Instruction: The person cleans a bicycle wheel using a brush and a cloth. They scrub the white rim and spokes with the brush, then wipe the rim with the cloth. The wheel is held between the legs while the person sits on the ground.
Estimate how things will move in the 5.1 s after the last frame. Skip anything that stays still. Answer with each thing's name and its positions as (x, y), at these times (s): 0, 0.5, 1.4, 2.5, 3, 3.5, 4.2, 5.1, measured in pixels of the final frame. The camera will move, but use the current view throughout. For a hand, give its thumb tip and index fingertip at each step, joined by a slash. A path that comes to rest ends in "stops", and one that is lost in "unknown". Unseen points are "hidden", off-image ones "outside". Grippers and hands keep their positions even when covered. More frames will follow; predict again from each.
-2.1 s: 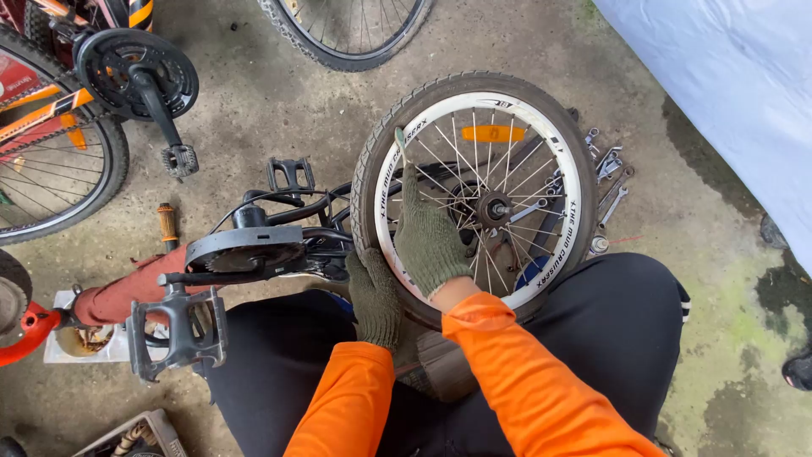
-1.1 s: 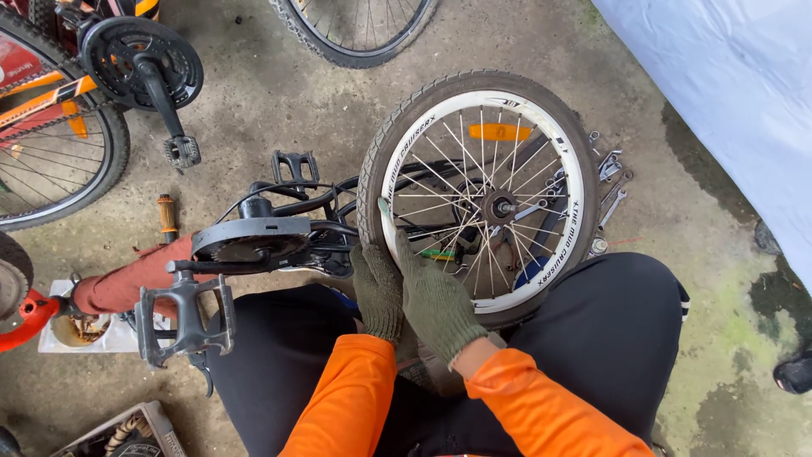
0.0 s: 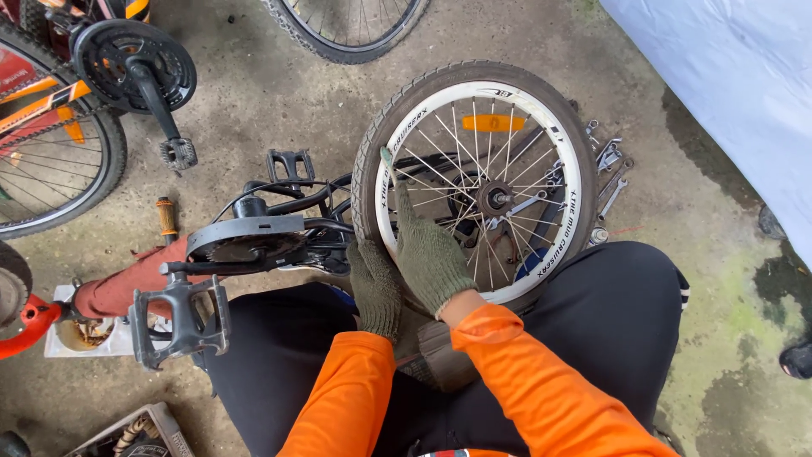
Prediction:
green and white toothbrush: (396, 182) (394, 200) (390, 199) (412, 284) (387, 222) (402, 261) (411, 273) (388, 214)
right hand: (388, 236)/(399, 199) (399, 253)/(399, 205) (398, 251)/(401, 198) (423, 334)/(420, 283) (404, 271)/(398, 221) (428, 309)/(413, 257) (429, 329)/(420, 273) (405, 261)/(398, 213)

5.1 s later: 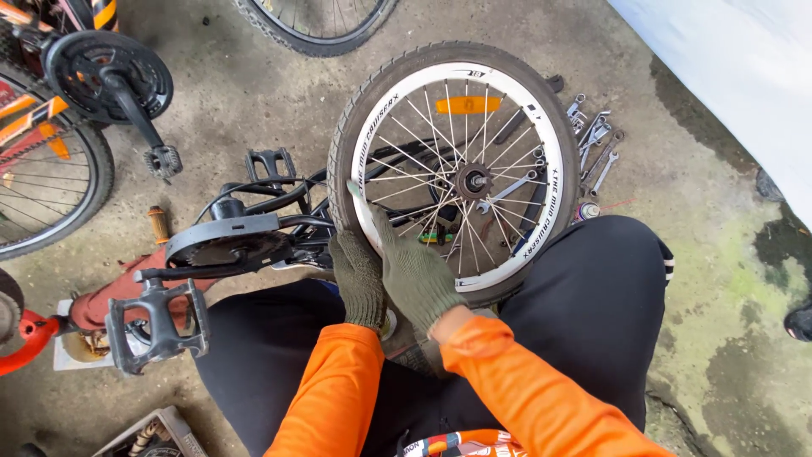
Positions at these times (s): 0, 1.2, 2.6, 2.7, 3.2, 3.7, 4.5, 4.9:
green and white toothbrush: (369, 208) (470, 289) (425, 228) (426, 227) stops
left hand: (344, 229)/(354, 229) (343, 234)/(351, 227) (359, 226)/(354, 228) (359, 227)/(354, 228) (358, 225)/(353, 226) (359, 225)/(356, 231) (358, 224)/(353, 229) (358, 228)/(337, 222)
right hand: (390, 255)/(379, 207) (490, 337)/(477, 290) (426, 261)/(448, 262) (430, 258)/(448, 262) (428, 257)/(447, 260) (430, 258)/(448, 255) (433, 261)/(447, 259) (425, 256)/(443, 260)

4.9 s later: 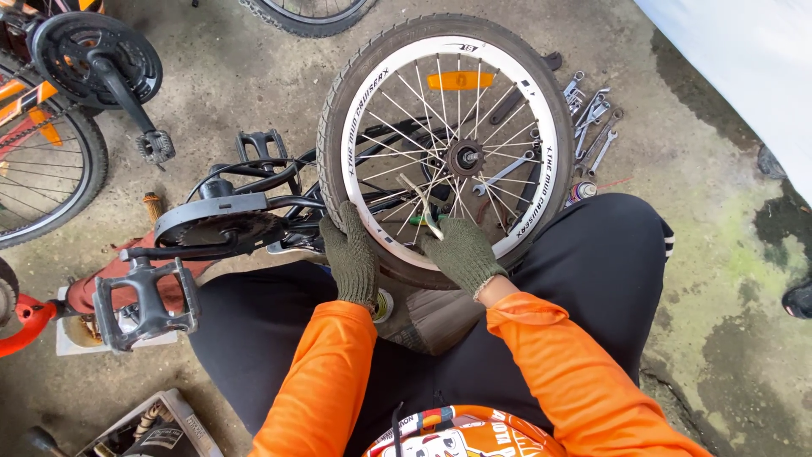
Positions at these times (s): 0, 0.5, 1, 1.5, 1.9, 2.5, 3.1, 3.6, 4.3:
green and white toothbrush: (425, 204) (424, 207) (415, 224) (411, 248) (412, 252) (411, 244) (408, 254) (409, 256) (418, 270)
left hand: (355, 210)/(334, 204) (386, 261)/(383, 228) (394, 230)/(383, 227) (406, 261)/(389, 231) (415, 266)/(395, 234) (412, 261)/(400, 232) (410, 261)/(403, 237) (407, 263)/(396, 236) (431, 277)/(415, 259)
right hand: (421, 238)/(440, 243) (430, 240)/(438, 231) (438, 237)/(433, 229) (444, 240)/(444, 235) (442, 238)/(447, 238) (436, 239)/(439, 240) (442, 260)/(428, 240) (439, 250)/(436, 237) (452, 242)/(461, 241)

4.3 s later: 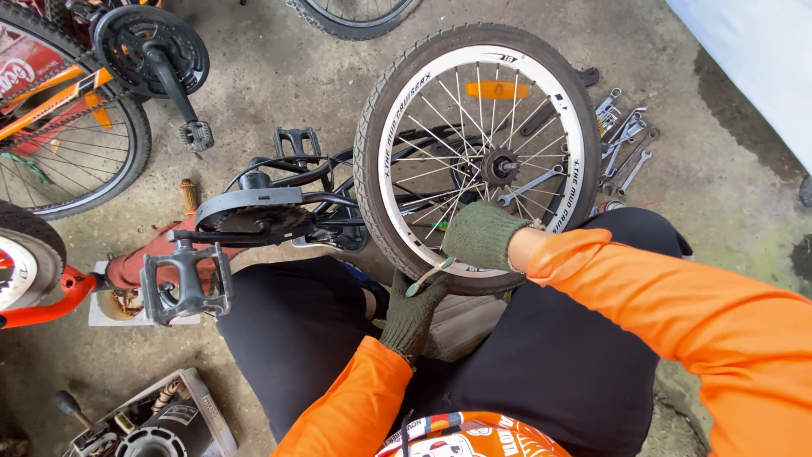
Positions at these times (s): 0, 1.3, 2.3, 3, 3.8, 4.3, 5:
green and white toothbrush: (433, 272) (534, 120) (516, 125) (512, 137) (508, 133) stops
left hand: (446, 279)/(431, 259) (455, 273)/(462, 233) (452, 247)/(459, 217) (466, 227)/(467, 209) (460, 239)/(466, 207) (437, 252)/(454, 212) (435, 241)/(455, 213)
right hand: (468, 246)/(477, 246) (509, 146)/(519, 153) (498, 144)/(504, 164) (487, 154)/(508, 146) (484, 162)/(502, 154) (482, 147)/(502, 156) (494, 144)/(502, 152)

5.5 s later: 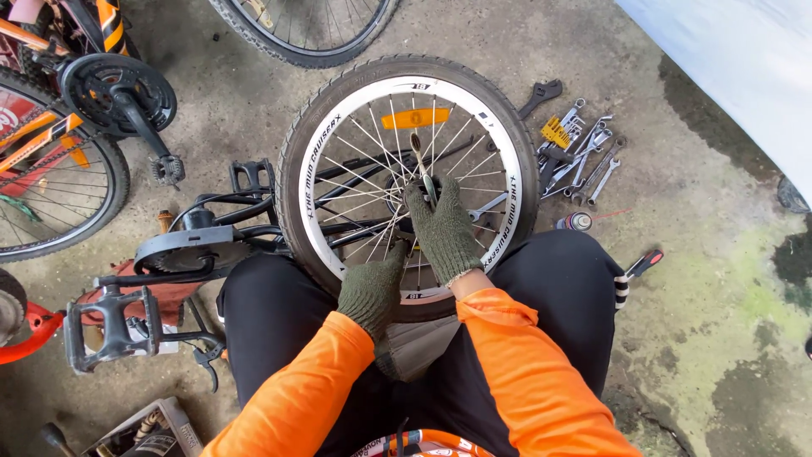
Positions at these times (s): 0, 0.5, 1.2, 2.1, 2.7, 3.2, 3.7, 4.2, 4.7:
left hand: (387, 281)/(397, 241) (392, 274)/(395, 256) (390, 275)/(396, 265) (383, 277)/(379, 276) (392, 276)/(380, 273) (388, 277)/(380, 280) (393, 280)/(381, 284) (371, 262)/(376, 230) (406, 275)/(372, 242)

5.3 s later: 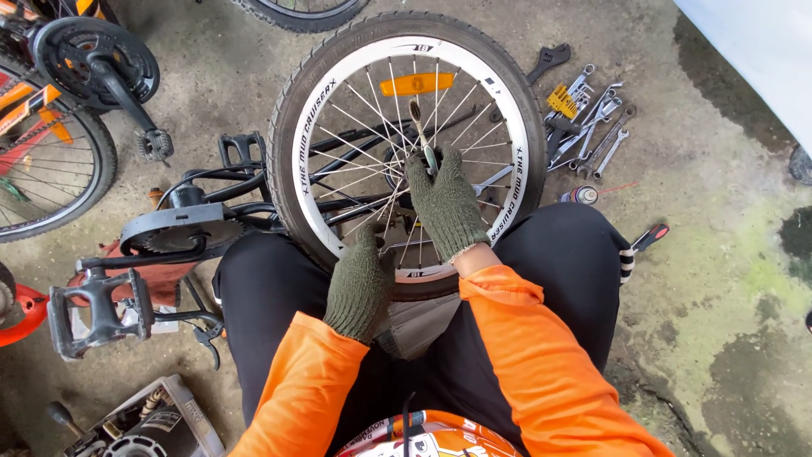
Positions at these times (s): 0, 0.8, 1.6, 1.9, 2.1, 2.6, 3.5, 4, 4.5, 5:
left hand: (396, 246)/(375, 230) (392, 264)/(397, 224) (397, 266)/(394, 260) (399, 259)/(391, 260) (393, 256)/(385, 257) (390, 250)/(387, 242) (400, 253)/(392, 247) (398, 251)/(389, 253) (395, 258)/(388, 254) (400, 260)/(395, 258)
right hand: (408, 163)/(435, 157) (405, 165)/(433, 161) (406, 164)/(432, 159) (409, 167)/(432, 161) (410, 180)/(434, 151) (409, 167)/(439, 154) stops

